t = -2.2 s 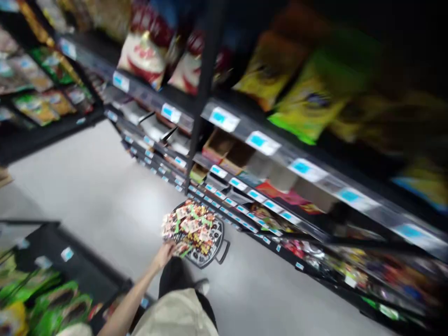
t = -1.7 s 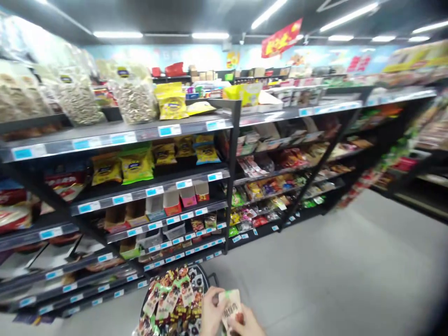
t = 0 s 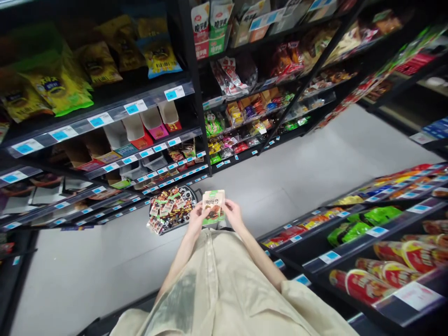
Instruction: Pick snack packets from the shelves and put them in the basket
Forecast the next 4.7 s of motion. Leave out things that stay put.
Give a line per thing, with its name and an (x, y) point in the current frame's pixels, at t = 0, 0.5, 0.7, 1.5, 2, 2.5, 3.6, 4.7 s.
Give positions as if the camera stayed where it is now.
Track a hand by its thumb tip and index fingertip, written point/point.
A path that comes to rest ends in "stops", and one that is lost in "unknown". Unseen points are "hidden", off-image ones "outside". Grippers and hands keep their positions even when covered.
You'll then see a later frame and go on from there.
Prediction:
white and green snack packets: (213, 207) (210, 210) (200, 207) (180, 216) (182, 217) (184, 218) (195, 216) (225, 218)
white and green snack packet: (226, 202) (222, 202) (221, 202) (224, 201) (222, 202) (226, 205) (240, 212) hidden
left hand: (209, 209)/(208, 207) (208, 209)/(206, 207) (200, 208)/(197, 205) (185, 208)/(186, 212) (186, 209)/(187, 214) (188, 210)/(187, 214) (198, 212)/(196, 212) (227, 221)/(222, 210)
right hand: (221, 203)/(220, 203) (217, 207)/(217, 204) (226, 201)/(227, 200) (229, 201)/(231, 198) (227, 201)/(229, 200) (227, 201)/(226, 199) (230, 203)/(233, 210) (226, 215)/(225, 209)

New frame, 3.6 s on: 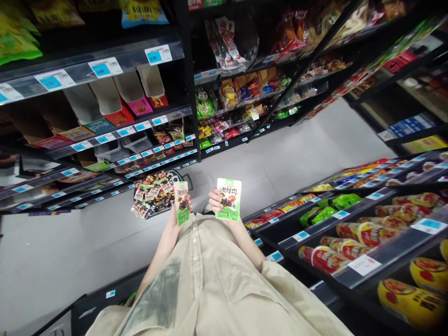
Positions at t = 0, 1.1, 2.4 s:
white and green snack packets: (182, 203) (213, 204) hidden
left hand: (185, 198)/(183, 198) (215, 207)/(211, 196) (186, 138)/(176, 136)
right hand: (219, 190)/(221, 196) (214, 201)/(214, 195) unknown

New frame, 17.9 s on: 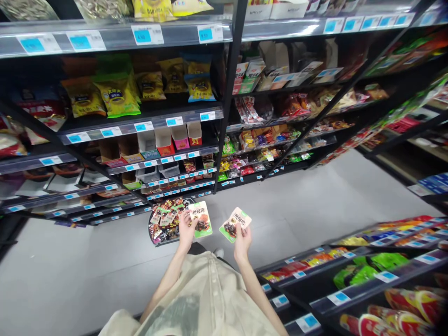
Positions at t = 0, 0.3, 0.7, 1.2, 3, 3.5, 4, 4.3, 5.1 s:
white and green snack packets: (200, 220) (213, 226) (211, 217) (194, 209) hidden (257, 210) (252, 205) (248, 199) (230, 180)
white and green snack packet: (235, 225) (227, 221) hidden hidden hidden hidden hidden hidden hidden
left hand: (198, 218)/(191, 212) (211, 224)/(206, 219) (208, 217)/(208, 216) (187, 217)/(186, 219) (261, 217)/(255, 226) (253, 219)/(246, 205) (256, 213)/(247, 204) (244, 206)/(245, 199) (222, 177)/(221, 176)
right hand: (239, 224)/(239, 222) (224, 223)/(221, 223) (209, 212)/(213, 211) (194, 205)/(197, 206) unknown

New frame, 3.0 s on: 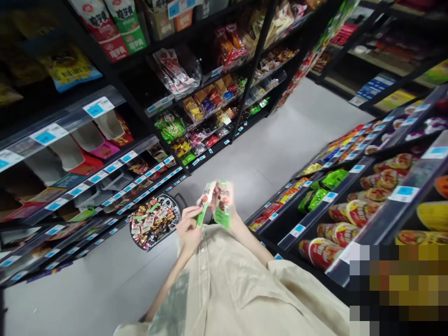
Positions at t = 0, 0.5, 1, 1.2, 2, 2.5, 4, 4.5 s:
white and green snack packets: hidden (204, 202) (201, 196) (196, 190) (177, 173) (187, 162) (186, 155) (163, 149)
left hand: (201, 215)/(198, 227) (199, 216)/(194, 200) (204, 206)/(197, 195) (195, 200)/(195, 190) (171, 172)/(171, 169) (165, 157)/(153, 159) (165, 161)/(156, 165) (169, 174)/(158, 174)

